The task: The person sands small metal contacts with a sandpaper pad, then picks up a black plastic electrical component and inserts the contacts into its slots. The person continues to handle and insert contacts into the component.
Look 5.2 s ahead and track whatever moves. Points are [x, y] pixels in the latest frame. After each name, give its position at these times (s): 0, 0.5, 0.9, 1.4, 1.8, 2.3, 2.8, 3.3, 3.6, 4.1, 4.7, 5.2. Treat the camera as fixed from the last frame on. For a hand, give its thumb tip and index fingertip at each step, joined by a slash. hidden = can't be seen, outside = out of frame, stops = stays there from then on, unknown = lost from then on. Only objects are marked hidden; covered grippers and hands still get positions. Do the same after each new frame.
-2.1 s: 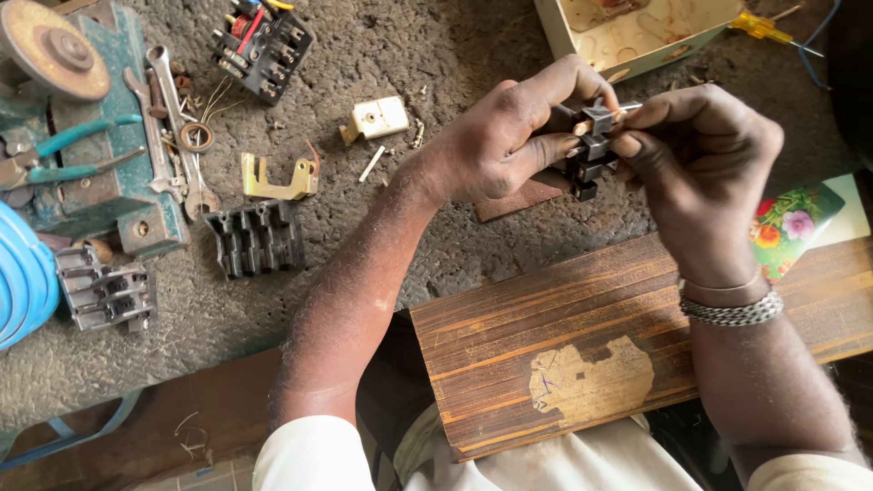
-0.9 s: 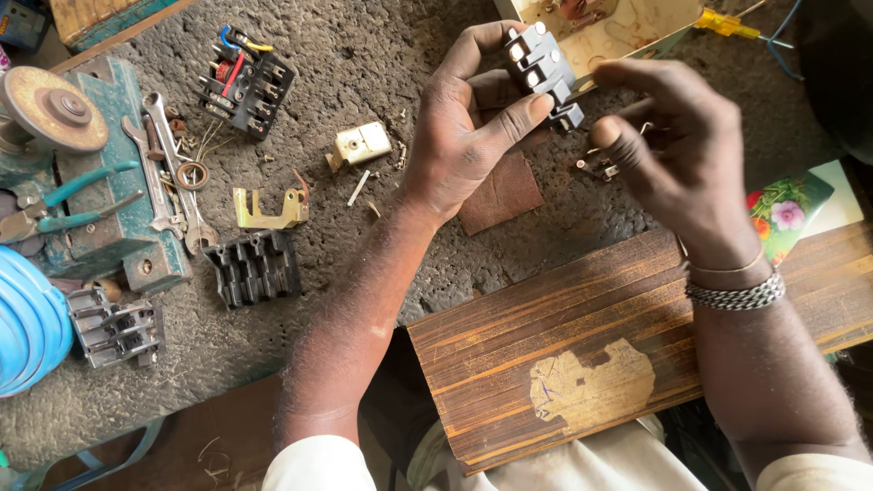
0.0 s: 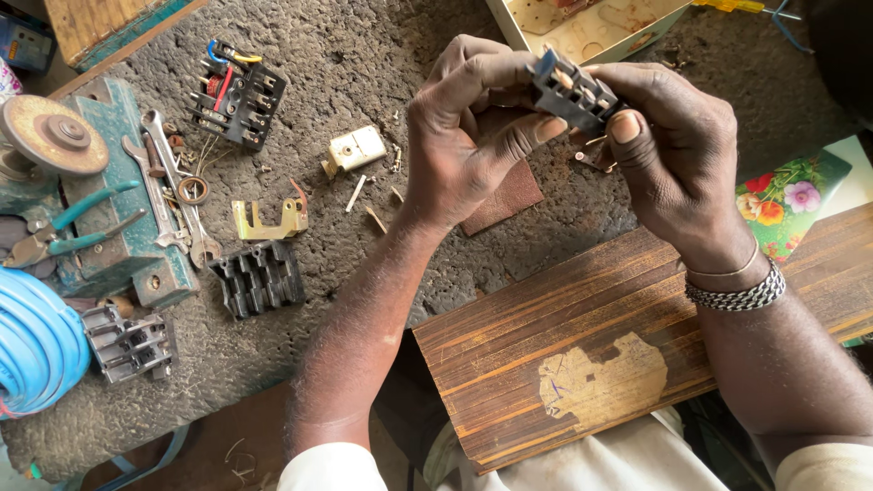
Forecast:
black plastic contact block: [574, 93] [574, 92] [559, 71] [523, 55] [525, 53] [541, 55] [538, 53] [529, 52] [560, 83] [563, 97] [560, 105] [556, 112]
small metal contact: hidden hidden hidden hidden hidden hidden hidden [605, 109] [604, 111] [587, 122] [557, 131] [534, 139]
left hand: [560, 128]/[545, 79] [558, 140]/[545, 74] [542, 105]/[535, 31] [500, 78]/[495, 9] [508, 84]/[499, 9] [522, 103]/[506, 11] [518, 96]/outside [517, 96]/outside [544, 123]/[540, 40] [545, 135]/[547, 55] [544, 129]/[554, 67] [545, 138]/[557, 76]
right hand: [609, 120]/[589, 82] [610, 121]/[593, 71] [551, 145]/[579, 86] [651, 79]/[640, 81] [605, 143]/[600, 132] [579, 158]/[578, 129] [584, 155]/[590, 122] [615, 100]/[621, 94] [637, 107]/[636, 89] [614, 133]/[618, 123] [609, 129]/[606, 116] [606, 144]/[585, 126]

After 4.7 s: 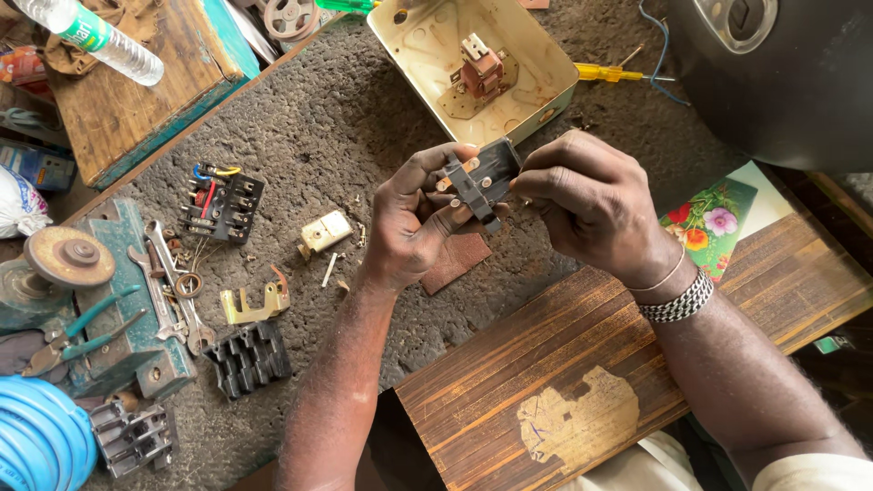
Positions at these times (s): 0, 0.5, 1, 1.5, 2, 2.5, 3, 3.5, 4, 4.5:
black plastic contact block: [482, 180] [479, 187] [486, 187] [493, 177] [461, 148] [441, 141] [441, 148] [438, 143] [445, 143] [438, 145]
small metal contact: [482, 202] [464, 210] [470, 209] [485, 213] hidden hidden hidden hidden hidden hidden
left hand: [473, 201]/[472, 151] [475, 208]/[474, 159] [479, 205]/[482, 159] [479, 196]/[480, 151] [464, 191]/[431, 109] [461, 198]/[419, 99] [455, 199]/[426, 106] [457, 198]/[428, 105] [459, 192]/[429, 101] [458, 193]/[428, 108]
right hand: [526, 193]/[517, 186] [528, 206]/[500, 196] [507, 202]/[512, 186] [520, 187]/[528, 177] [593, 124]/[594, 119] [551, 201]/[550, 186] [557, 181]/[531, 159] [538, 185]/[531, 160] [554, 160]/[549, 138] [551, 206]/[538, 184]

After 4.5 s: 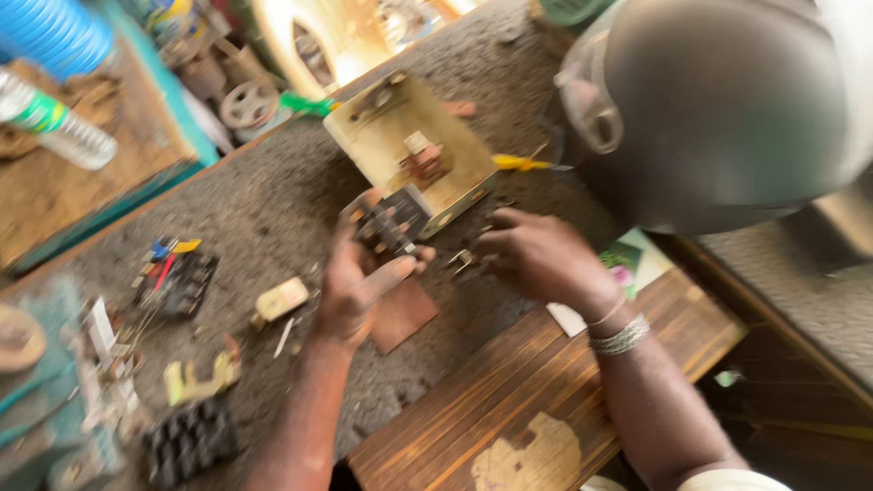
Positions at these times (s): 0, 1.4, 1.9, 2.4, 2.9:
black plastic contact block: [389, 224] [387, 225] [390, 225] [394, 221] [409, 229]
small metal contact: hidden hidden hidden [473, 213] [450, 248]
left hand: [407, 263]/[379, 194] [404, 262]/[383, 197] [404, 264]/[384, 197] [407, 259]/[385, 191] [420, 266]/[397, 193]
right hand: [487, 273]/[475, 255] [477, 251]/[479, 252] [463, 243]/[465, 233] [487, 213]/[480, 199] [472, 244]/[465, 235]

